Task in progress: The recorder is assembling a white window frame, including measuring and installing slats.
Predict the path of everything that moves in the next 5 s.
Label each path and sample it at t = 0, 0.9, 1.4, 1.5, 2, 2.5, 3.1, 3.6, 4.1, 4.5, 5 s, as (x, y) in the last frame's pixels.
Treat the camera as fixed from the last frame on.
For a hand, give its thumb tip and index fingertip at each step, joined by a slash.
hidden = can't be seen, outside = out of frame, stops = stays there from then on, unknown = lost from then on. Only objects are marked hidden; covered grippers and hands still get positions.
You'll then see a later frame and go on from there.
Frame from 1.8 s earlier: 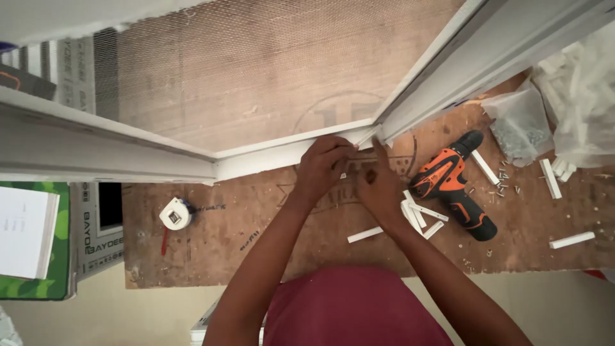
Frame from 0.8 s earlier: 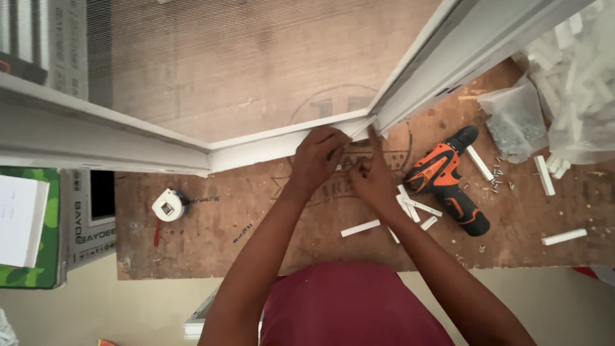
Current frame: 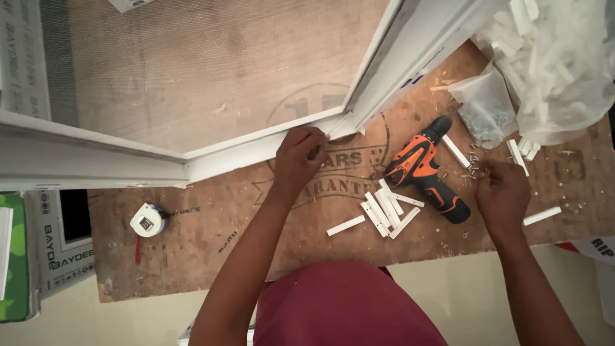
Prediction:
orange and black cordless drill: (423, 169) (423, 169) (423, 169) (423, 169) (423, 169) (419, 169) (404, 208) (373, 174) (347, 153) (348, 146) (342, 146)
small metal screw: hidden (463, 116) (459, 108) (460, 108) (459, 110) (441, 123) (410, 146) (313, 159) (300, 153) (301, 149) hidden
left hand: (323, 147)/(325, 139) (324, 148)/(326, 138) (323, 146)/(326, 139) (324, 146)/(326, 138) (322, 148)/(327, 124) (322, 151)/(327, 127) (322, 151)/(324, 131) (313, 152)/(317, 128) stops
right hand: (485, 174)/(487, 164) (470, 119)/(470, 115) (468, 100)/(469, 100) (468, 100)/(472, 98) (468, 103)/(489, 97) (417, 199)/(444, 144) (402, 234)/(424, 206) (375, 194)/(390, 161) (348, 161)/(362, 135) (347, 155)/(364, 129) (340, 154)/(356, 126)

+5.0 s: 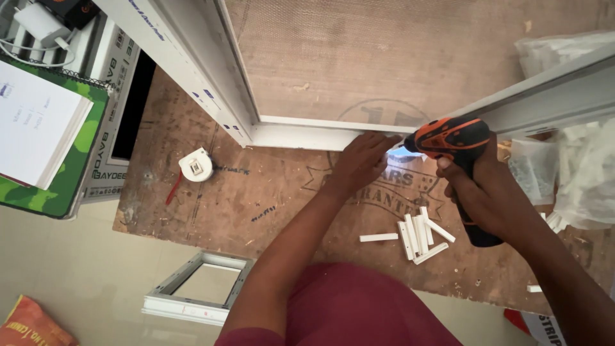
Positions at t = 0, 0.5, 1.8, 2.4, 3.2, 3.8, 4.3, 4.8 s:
orange and black cordless drill: (455, 151) (452, 151) (452, 148) (478, 148) (566, 280) (567, 259) (532, 211) (521, 204)
left hand: (383, 157)/(398, 136) (382, 156)/(397, 138) (381, 159)/(398, 136) (381, 157)/(399, 134) (476, 211)/(481, 203) (458, 206)/(464, 203) (412, 176)/(423, 161) (409, 177)/(419, 161)
right hand: (442, 159)/(457, 142) (438, 163)/(460, 140) (436, 161)/(458, 138) (459, 163)/(484, 142) (542, 288)/(554, 279) (542, 272)/(545, 249) (504, 224)/(501, 199) (497, 220)/(498, 196)

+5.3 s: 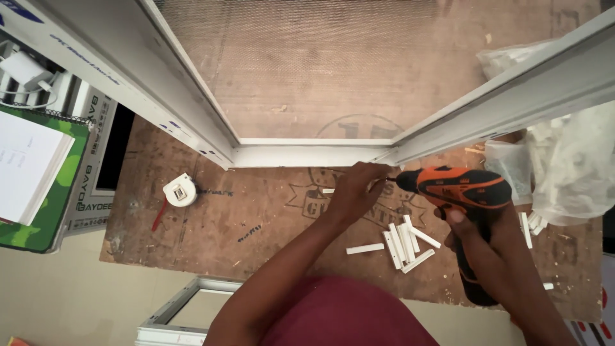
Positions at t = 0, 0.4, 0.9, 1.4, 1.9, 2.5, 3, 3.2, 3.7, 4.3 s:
orange and black cordless drill: (464, 199) (437, 163) (427, 155) (427, 152) (426, 152) (419, 155) (470, 193) (475, 220) (435, 190) (434, 187)
short white slat with holes: (329, 191) (329, 191) (329, 191) (329, 191) (329, 191) (329, 191) (334, 191) (337, 190) (344, 190) (369, 153)
left hand: (383, 181)/(389, 168) (382, 166)/(391, 147) (381, 167)/(388, 145) (374, 166)/(375, 148) (374, 163)/(375, 147) (373, 162)/(373, 149) (370, 171)/(373, 155) (356, 175)/(358, 169) (343, 201)/(349, 185) (363, 161)/(369, 153)
right hand: (452, 209)/(450, 188) (426, 178)/(451, 165) (417, 171)/(442, 159) (417, 166)/(443, 154) (416, 167)/(439, 154) (411, 169)/(440, 152) (462, 213)/(477, 187) (464, 241)/(486, 224) (429, 213)/(444, 189) (426, 217)/(434, 205)

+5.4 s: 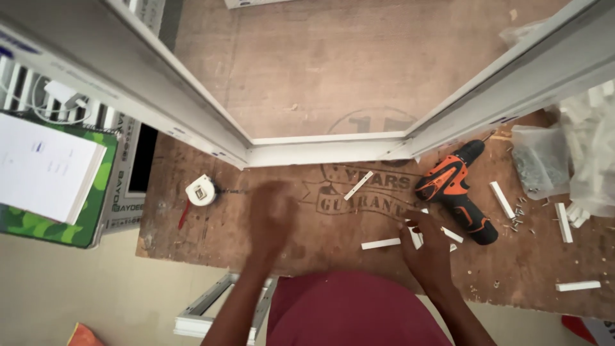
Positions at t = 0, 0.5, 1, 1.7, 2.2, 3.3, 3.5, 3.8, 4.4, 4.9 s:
white and blue tape measure: (201, 191) (227, 200) (365, 238) (480, 173) (478, 165) (462, 167) (462, 164) (459, 164) (458, 166) (457, 171)
left hand: (290, 199)/(285, 184) (232, 201)/(221, 190) (347, 232)/(342, 221) (216, 163)/(216, 157) (222, 166)/(221, 159) (231, 168)/(229, 164) stops
right hand: (402, 228)/(406, 215) (362, 228)/(362, 213) (347, 249)/(352, 221) (463, 166)/(468, 160) (465, 158)/(466, 151) (455, 163)/(455, 159) (454, 162)/(452, 159) (449, 163)/(451, 158) stops

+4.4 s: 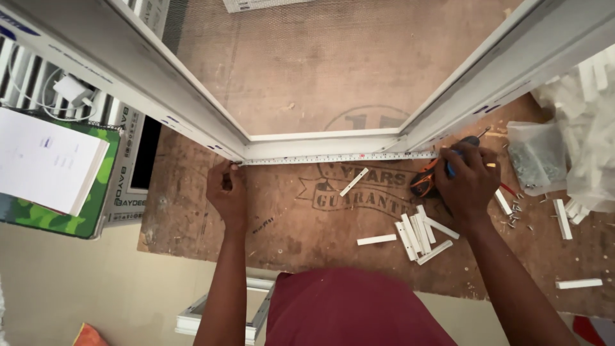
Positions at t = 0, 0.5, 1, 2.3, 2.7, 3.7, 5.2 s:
white and blue tape measure: (453, 161) (451, 165) (450, 166) (450, 163) (449, 161) (452, 162) (341, 224)
left hand: (234, 167)/(231, 161) (232, 167)/(231, 160) (233, 168)/(232, 162) (236, 167)/(235, 160) (236, 169)/(233, 161) (236, 167)/(234, 160) (325, 219)/(326, 217)
right hand: (441, 158)/(444, 156) (443, 159)/(444, 157) (443, 161)/(444, 159) (440, 159)/(443, 154) (440, 160)/(443, 154) (442, 158)/(445, 155) (340, 245)/(349, 201)

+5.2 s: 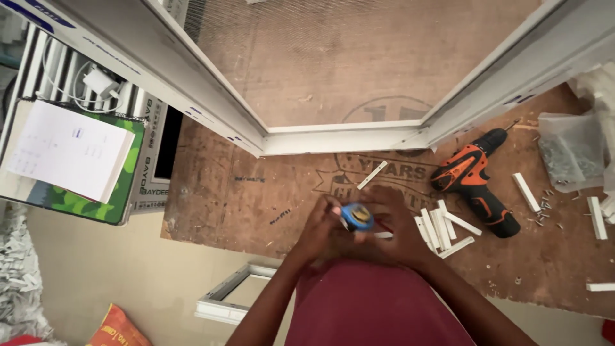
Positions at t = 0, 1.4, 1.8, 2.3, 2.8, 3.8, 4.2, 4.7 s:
white and blue tape measure: (357, 217) (327, 195) stops
short white slat with holes: (372, 174) (361, 162) (361, 142) (378, 141) (396, 126) (397, 131) (404, 131) (402, 131)
short white slat: (383, 235) (365, 181) (381, 154) (395, 137) (390, 123) (391, 129) stops
left hand: (341, 211)/(341, 209) (340, 176)/(343, 165) (345, 154)/(347, 146) (366, 153)/(374, 135) (378, 145)/(386, 129) (381, 143)/(382, 128) (384, 145)/(387, 129) (378, 149)/(383, 127)
right hand: (356, 237)/(365, 193) (384, 187)/(380, 179) (377, 165)/(386, 146) (385, 139)/(391, 136) (414, 174)/(419, 170) (457, 201)/(459, 197) stops

